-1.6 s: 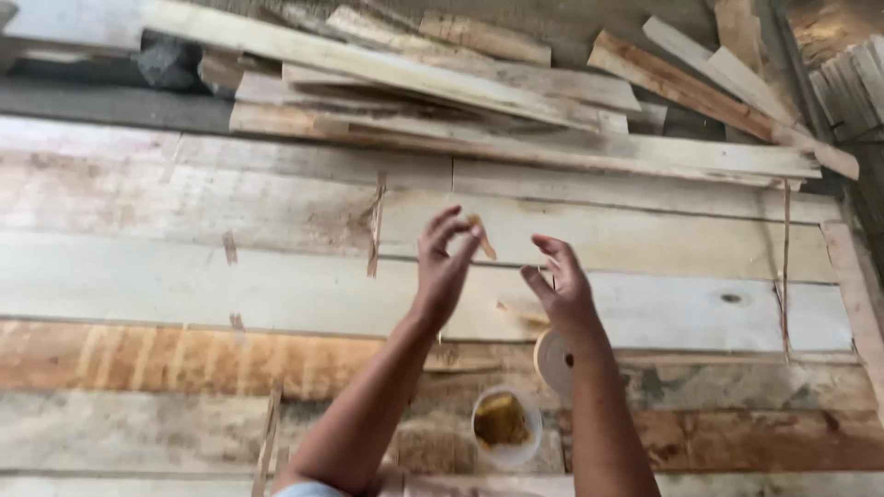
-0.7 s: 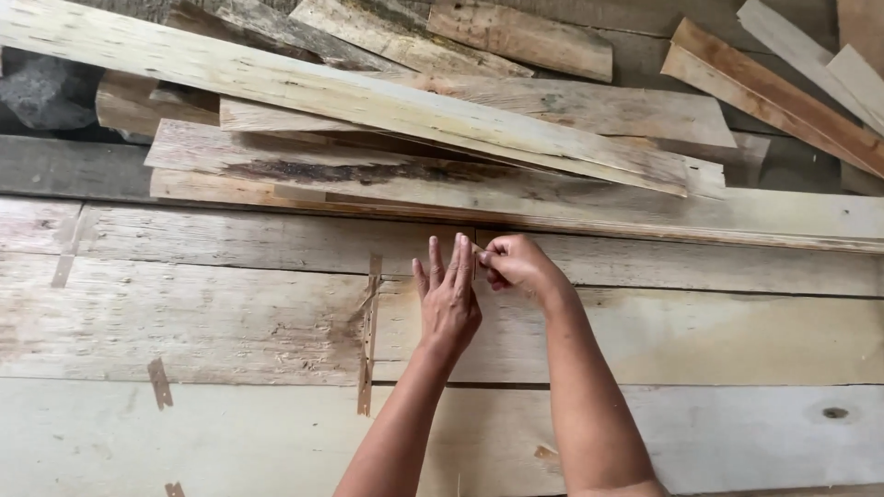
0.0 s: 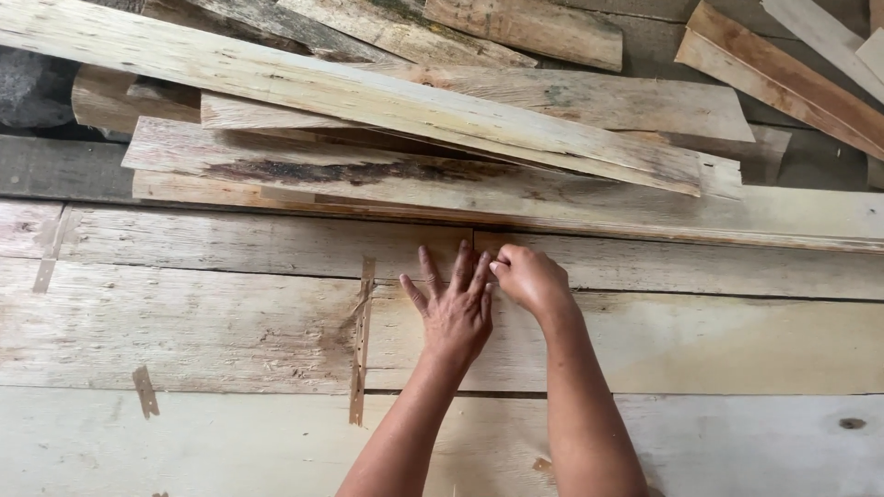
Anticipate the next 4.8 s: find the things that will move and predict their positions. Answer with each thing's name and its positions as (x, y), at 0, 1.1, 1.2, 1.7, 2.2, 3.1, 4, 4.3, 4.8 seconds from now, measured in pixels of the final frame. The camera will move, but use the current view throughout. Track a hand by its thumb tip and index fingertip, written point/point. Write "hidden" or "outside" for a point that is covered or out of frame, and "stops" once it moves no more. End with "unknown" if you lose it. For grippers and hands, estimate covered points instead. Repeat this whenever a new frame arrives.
short piece of brown tape: (492, 264) (486, 275) (476, 265) (475, 271) (474, 265) (475, 266) (469, 297) (467, 308) (519, 480)
left hand: (488, 290)/(486, 257) (473, 289)/(473, 268) (466, 284)/(465, 269) (458, 283)/(461, 267) (455, 273)/(451, 263) (460, 284)/(456, 266) (465, 310)/(472, 272) (457, 299)/(463, 260) outside/(484, 417)
right hand: (499, 270)/(498, 278) (506, 256)/(506, 253) (505, 255)/(507, 250) (490, 253)/(498, 239) (489, 257)/(506, 244) (470, 271)/(505, 254) (492, 255)/(513, 251) (512, 259)/(519, 250) (526, 481)/(523, 450)

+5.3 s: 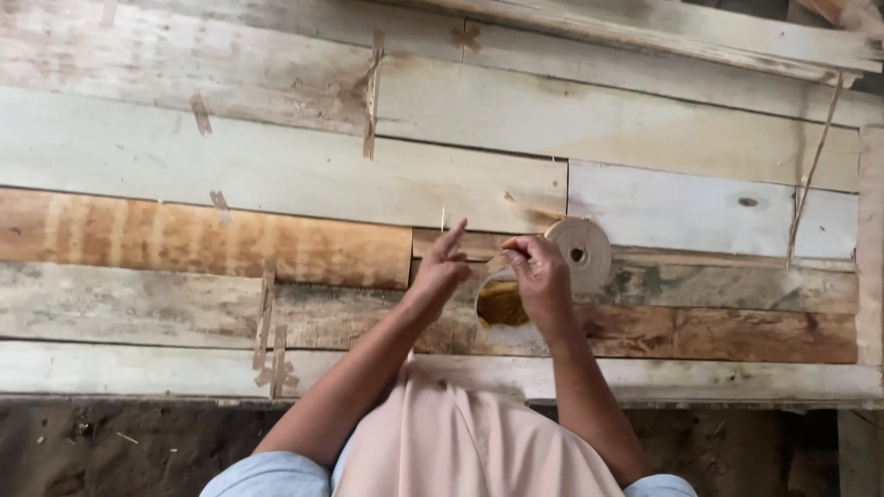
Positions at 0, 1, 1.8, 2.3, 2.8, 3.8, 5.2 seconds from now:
short piece of brown tape: (499, 260) (483, 281) (503, 277) (527, 278) (645, 192) (662, 88) hidden
left hand: (467, 277)/(463, 220) (488, 295)/(475, 266) (503, 281)/(497, 278) (523, 286)/(518, 282) (596, 210)/(594, 202) (637, 129)/(651, 100) (631, 103)/(634, 67)
right hand: (503, 253)/(504, 249) (488, 293)/(498, 280) (509, 278)/(511, 277) (530, 273)/(546, 255) (645, 187)/(661, 172) (656, 86)/(664, 74) (655, 13)/outside

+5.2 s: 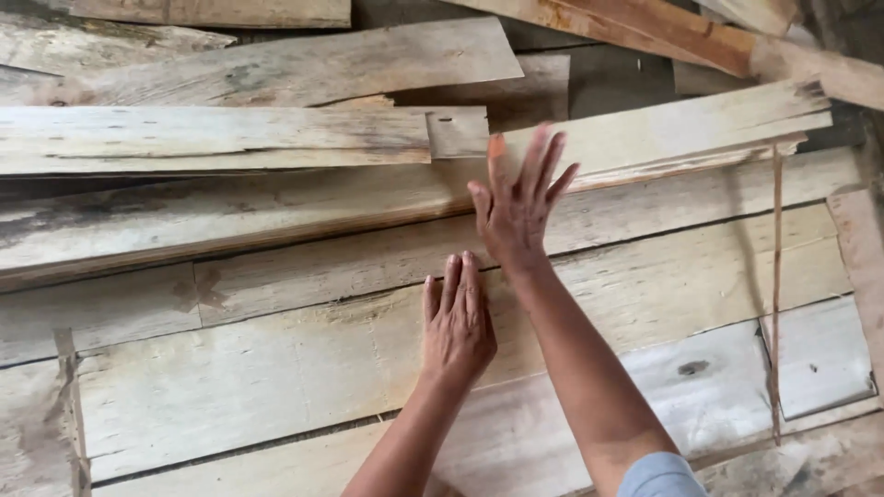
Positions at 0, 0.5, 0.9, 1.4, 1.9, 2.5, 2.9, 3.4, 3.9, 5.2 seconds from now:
left hand: (484, 303)/(470, 258) (451, 343)/(460, 292) outside outside outside outside outside outside outside outside
right hand: (472, 183)/(494, 135) (548, 257)/(558, 236) outside outside outside outside outside outside outside outside

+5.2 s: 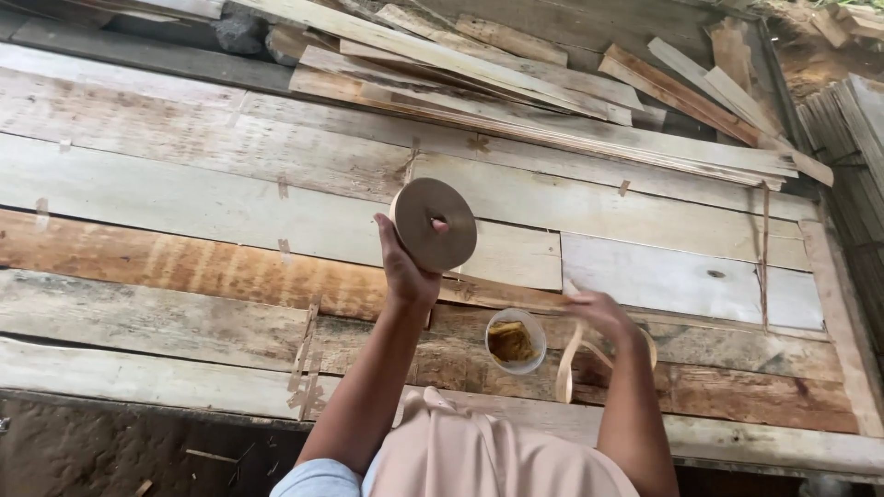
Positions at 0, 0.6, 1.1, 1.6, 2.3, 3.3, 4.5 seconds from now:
roll of brown paper tape: (435, 224) (459, 219) (474, 226) (419, 244) (343, 233) stops
long strip of perforated brown tape: (573, 352) (628, 336) (623, 318) (612, 328) (627, 311) (558, 296) (524, 315)
left hand: (368, 218)/(413, 204) (393, 210)/(443, 199) (420, 216)/(463, 205) (368, 227)/(400, 215) (529, 322)/(522, 262) (481, 318)/(483, 339) (512, 258)/(515, 272)
right hand: (554, 309)/(560, 297) (541, 305)/(537, 299) (503, 283)/(506, 264) (509, 282)/(506, 284) (572, 263)/(568, 256) (498, 343)/(485, 310) (515, 213)/(492, 219)

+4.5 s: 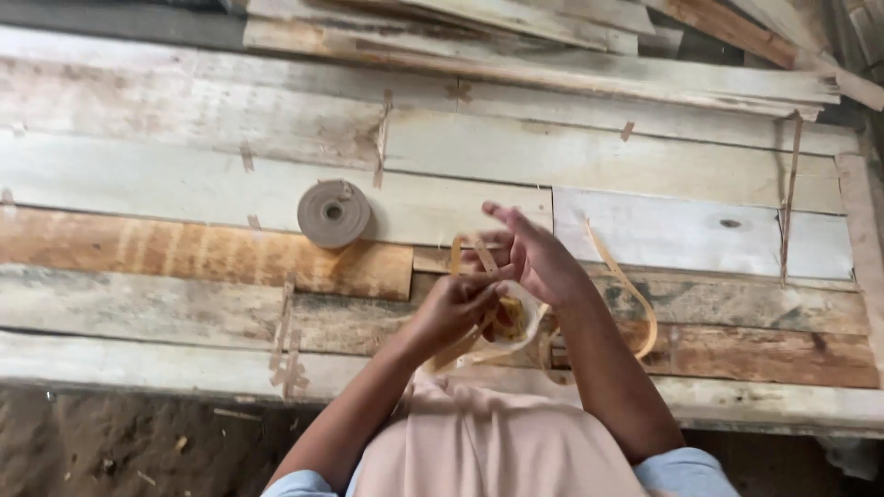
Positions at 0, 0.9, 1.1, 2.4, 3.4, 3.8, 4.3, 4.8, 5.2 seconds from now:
long strip of perforated brown tape: (514, 345) (452, 204) (454, 182) (438, 152) (441, 176) (442, 172) (441, 167) (441, 168) (437, 156)
left hand: (500, 286)/(504, 300) (454, 105)/(455, 106) (452, 96)/(451, 97) (447, 77)/(447, 75) (443, 118)/(453, 95) (450, 107)/(457, 96) (442, 118)/(455, 86) (443, 115)/(454, 80) (440, 115)/(451, 76)
right hand: (512, 209)/(487, 204) (452, 195)/(463, 185) (452, 183)/(458, 176) (443, 96)/(438, 105) (447, 108)/(437, 117) (433, 103)/(428, 115) (434, 114)/(434, 127) (440, 115)/(437, 126) (439, 103)/(444, 108)

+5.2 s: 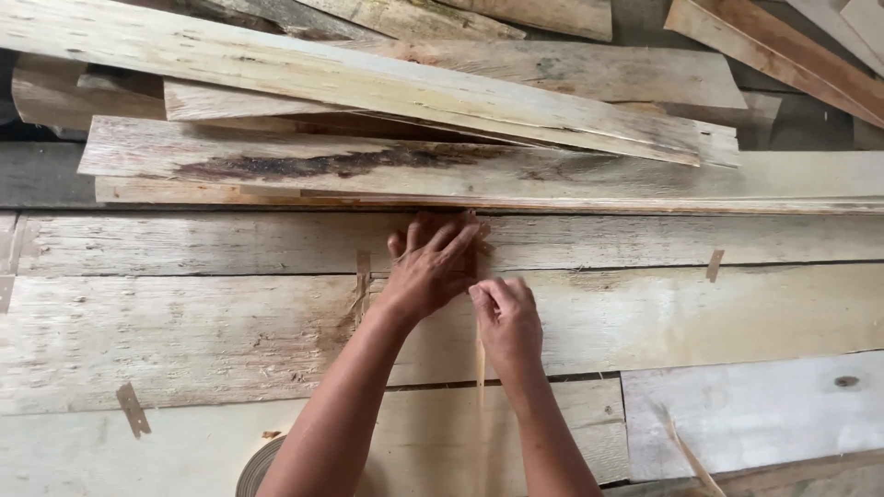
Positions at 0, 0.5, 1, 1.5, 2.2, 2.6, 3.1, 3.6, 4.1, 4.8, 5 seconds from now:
long strip of perforated brown tape: (481, 373) (492, 382) (503, 392) outside outside (584, 496) outside outside outside outside outside
left hand: (467, 285)/(474, 227) (466, 251)/(472, 223) (478, 301)/(475, 224) (573, 407)/(541, 327) outside outside outside outside outside (566, 433)/(554, 414) (587, 405)/(580, 395)
right hand: (473, 293)/(478, 294) (466, 312)/(467, 310) (514, 285)/(505, 292) (565, 363)/(558, 327) outside (657, 469)/(660, 473) outside outside outside outside outside

